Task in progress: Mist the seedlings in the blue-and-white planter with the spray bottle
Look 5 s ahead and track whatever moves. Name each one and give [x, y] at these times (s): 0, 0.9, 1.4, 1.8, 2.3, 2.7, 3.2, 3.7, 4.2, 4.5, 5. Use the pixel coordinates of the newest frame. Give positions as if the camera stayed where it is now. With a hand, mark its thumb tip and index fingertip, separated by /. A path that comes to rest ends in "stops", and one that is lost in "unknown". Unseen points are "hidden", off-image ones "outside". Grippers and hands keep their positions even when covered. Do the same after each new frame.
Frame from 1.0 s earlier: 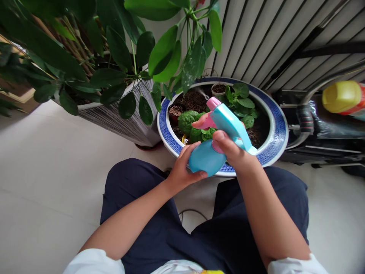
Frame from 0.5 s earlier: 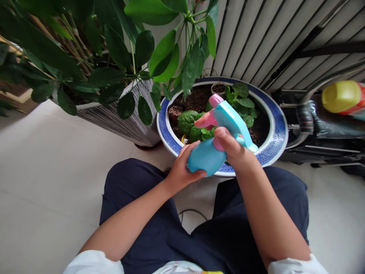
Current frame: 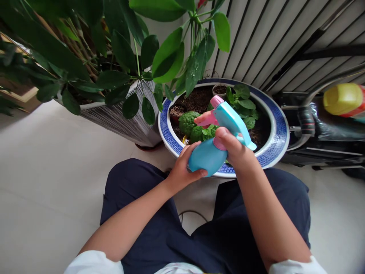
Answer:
right hand: [214, 130]/[202, 121] [217, 129]/[203, 122] [217, 132]/[203, 124] [218, 131]/[204, 126] [217, 132]/[204, 132] [220, 128]/[206, 126] [216, 128]/[205, 120] [217, 129]/[204, 125] [215, 125]/[206, 133] [215, 128]/[207, 121] [212, 130]/[206, 129]

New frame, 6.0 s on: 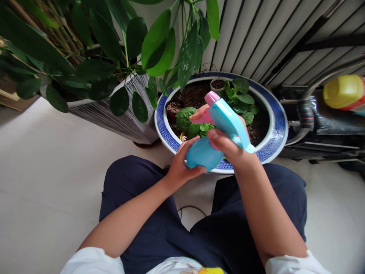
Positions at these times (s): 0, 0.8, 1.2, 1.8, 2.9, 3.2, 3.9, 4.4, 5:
light blue spray bottle with pink nozzle: [213, 146] [212, 145] [213, 145] [213, 144] [213, 146] [214, 146] [221, 144] [224, 145] [227, 145]
left hand: [206, 168]/[199, 138] [207, 168]/[199, 138] [207, 168]/[200, 138] [207, 166]/[199, 138] [206, 168]/[199, 138] [208, 167]/[202, 139] [212, 164]/[206, 136] [214, 165]/[209, 138] [215, 164]/[210, 136]
right hand: [204, 133]/[196, 121] [206, 126]/[202, 127] [207, 125]/[202, 127] [209, 125]/[201, 120] [205, 128]/[201, 119] [209, 122]/[205, 118] [219, 116]/[214, 119] [223, 116]/[219, 120] [227, 115]/[221, 111]

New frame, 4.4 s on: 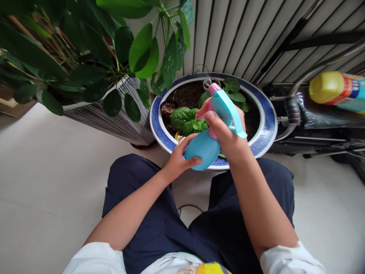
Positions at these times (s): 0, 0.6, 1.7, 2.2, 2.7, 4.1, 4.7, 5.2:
light blue spray bottle with pink nozzle: [210, 140] [213, 139] [164, 176] [176, 174] [140, 183] [69, 154] [57, 146] [62, 143]
right hand: [203, 113]/[202, 116] [207, 111]/[204, 108] [144, 175]/[142, 166] [156, 176]/[151, 162] [118, 173]/[117, 167] [64, 140]/[56, 135] [40, 129]/[60, 132] [53, 124]/[63, 128]

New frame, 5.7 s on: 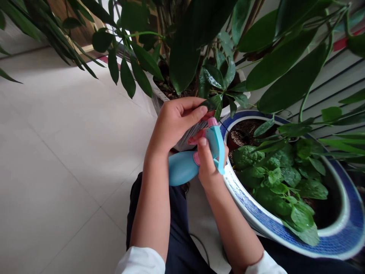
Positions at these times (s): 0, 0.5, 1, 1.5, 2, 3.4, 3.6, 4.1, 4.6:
light blue spray bottle with pink nozzle: [194, 161] [195, 160] [196, 164] [196, 163] [196, 160] [198, 171] [203, 175] [208, 181] [213, 190]
left hand: [210, 108]/[213, 110] [215, 109]/[210, 109] [201, 93]/[207, 104] [212, 114]/[213, 105] [212, 116]/[214, 108] [206, 97]/[213, 113] [215, 99]/[212, 108] [188, 93]/[190, 100] [185, 95]/[177, 94]
right hand: [200, 137]/[193, 138] [202, 134]/[194, 136] [199, 143]/[193, 144] [199, 138]/[196, 134] [201, 136]/[198, 128] [203, 153]/[198, 153] [204, 158]/[201, 151] [210, 166]/[209, 151] [215, 176]/[211, 159]

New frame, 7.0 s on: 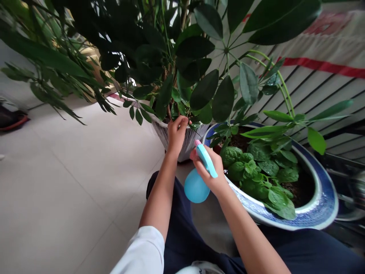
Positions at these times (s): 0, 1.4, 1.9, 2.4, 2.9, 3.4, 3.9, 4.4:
light blue spray bottle with pink nozzle: [199, 178] [212, 204] [201, 176] [199, 174] [212, 199] [265, 239] [282, 245] [267, 239]
left hand: [186, 119]/[190, 124] [187, 121]/[190, 121] [186, 126]/[191, 126] [188, 123]/[190, 121] [192, 123]/[198, 126] [200, 161]/[199, 151] [285, 265]/[270, 225] [277, 250]/[266, 226]
right hand: [195, 160]/[192, 160] [207, 182]/[205, 179] [195, 150]/[194, 150] [194, 150]/[193, 153] [200, 174]/[197, 173] [255, 202]/[248, 198] [317, 223]/[300, 208] [272, 217]/[268, 200]

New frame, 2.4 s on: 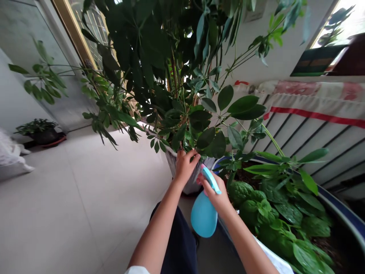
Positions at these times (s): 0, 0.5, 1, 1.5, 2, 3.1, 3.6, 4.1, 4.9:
light blue spray bottle with pink nozzle: [205, 204] [218, 233] outside outside outside outside outside outside outside
left hand: [197, 155]/[199, 154] [200, 156]/[205, 158] [207, 191]/[206, 182] outside outside outside outside/[263, 267] outside/[260, 264] outside/[268, 270]
right hand: [201, 179]/[201, 182] [206, 204]/[203, 203] [260, 240]/[253, 236] outside/[326, 267] outside/[290, 255] [277, 262]/[276, 255] [267, 254]/[266, 250] [264, 253]/[266, 256] [270, 254]/[270, 254]

